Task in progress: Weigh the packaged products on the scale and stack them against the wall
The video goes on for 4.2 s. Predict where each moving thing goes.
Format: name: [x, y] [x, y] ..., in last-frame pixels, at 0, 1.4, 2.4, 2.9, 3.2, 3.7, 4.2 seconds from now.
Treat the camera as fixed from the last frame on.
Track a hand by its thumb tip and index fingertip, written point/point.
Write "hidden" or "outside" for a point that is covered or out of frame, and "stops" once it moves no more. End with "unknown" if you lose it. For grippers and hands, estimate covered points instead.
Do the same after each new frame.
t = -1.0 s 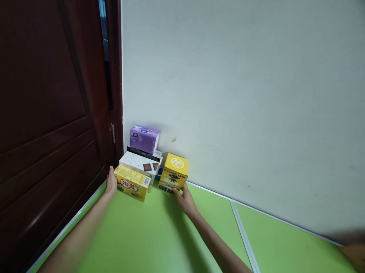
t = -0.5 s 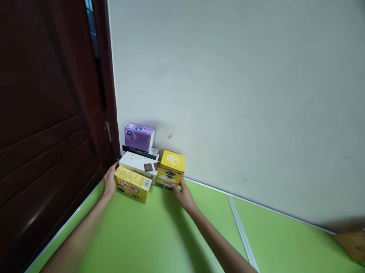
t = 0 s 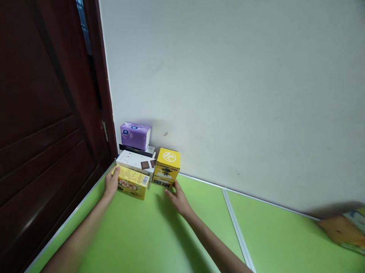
left hand: [119, 167]/[121, 165] [115, 167]/[113, 162] outside unknown
right hand: [166, 189]/[169, 176] [163, 200]/[162, 189] unknown

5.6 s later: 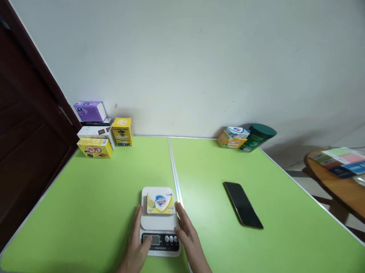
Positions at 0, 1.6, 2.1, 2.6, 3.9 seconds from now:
yellow and white soap box: [160, 202] [94, 129] [88, 128] hidden hidden
blue and white soap box: [236, 133] [236, 133] [236, 133] [236, 133] [228, 143]
left hand: [147, 229]/[139, 205] [75, 124]/[80, 123] unknown
right hand: [176, 224]/[177, 203] [91, 133]/[95, 123] unknown

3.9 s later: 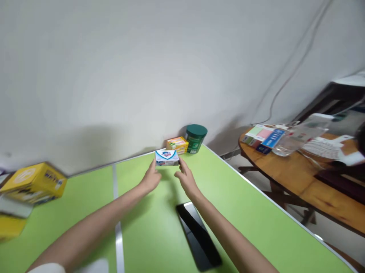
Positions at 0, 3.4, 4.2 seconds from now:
left hand: [163, 173]/[162, 156] outside/[122, 266] [171, 157]/[167, 146]
right hand: [176, 173]/[177, 154] outside/[139, 250] [183, 155]/[184, 147]

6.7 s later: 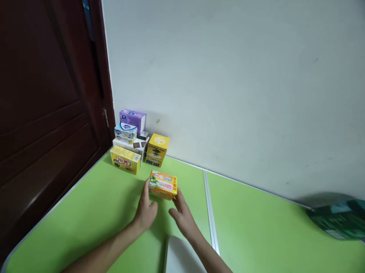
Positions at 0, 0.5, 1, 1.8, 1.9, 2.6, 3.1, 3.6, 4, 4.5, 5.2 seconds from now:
orange wrapped soap bar: [163, 185] [154, 165] [149, 165] stops
green lidded tub: [339, 219] [339, 219] [339, 219] [339, 219] [339, 219] [350, 232] outside [203, 271] outside [199, 256] [109, 170]
left hand: [154, 204]/[150, 179] [156, 186]/[148, 167] [166, 200]/[168, 189] outside outside [363, 258]/[347, 219] outside/[236, 260] outside/[172, 253] outside/[164, 253] outside/[169, 239] [96, 166]/[100, 161]
right hand: [171, 210]/[173, 184] [156, 181]/[160, 163] [185, 221]/[178, 199] outside outside outside outside outside/[235, 272] outside outside/[201, 239] [107, 179]/[119, 160]

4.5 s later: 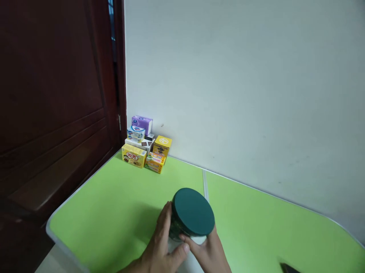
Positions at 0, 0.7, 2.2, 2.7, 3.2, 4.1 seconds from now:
blue and white soap box: [136, 133] [136, 133] [136, 133] [137, 131] [148, 138] [188, 239]
green lidded tub: [191, 217] [123, 161] [122, 154] stops
left hand: [182, 243]/[169, 204] [114, 156]/[116, 154] [148, 197]/[148, 183] [130, 137]/[130, 128] [137, 149]/[139, 134] [153, 240]/[147, 215]
right hand: [183, 230]/[194, 210] [122, 167]/[131, 153] [197, 219]/[199, 206] [141, 139]/[143, 131] [150, 149]/[157, 136] outside

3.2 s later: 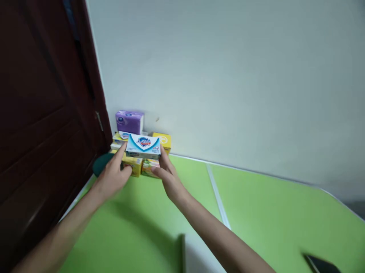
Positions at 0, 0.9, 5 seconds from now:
blue and white soap box: [143, 146] [274, 177] [274, 177]
left hand: [130, 165]/[129, 141] outside/[163, 262] outside/[173, 252]
right hand: [151, 166]/[156, 140] outside outside

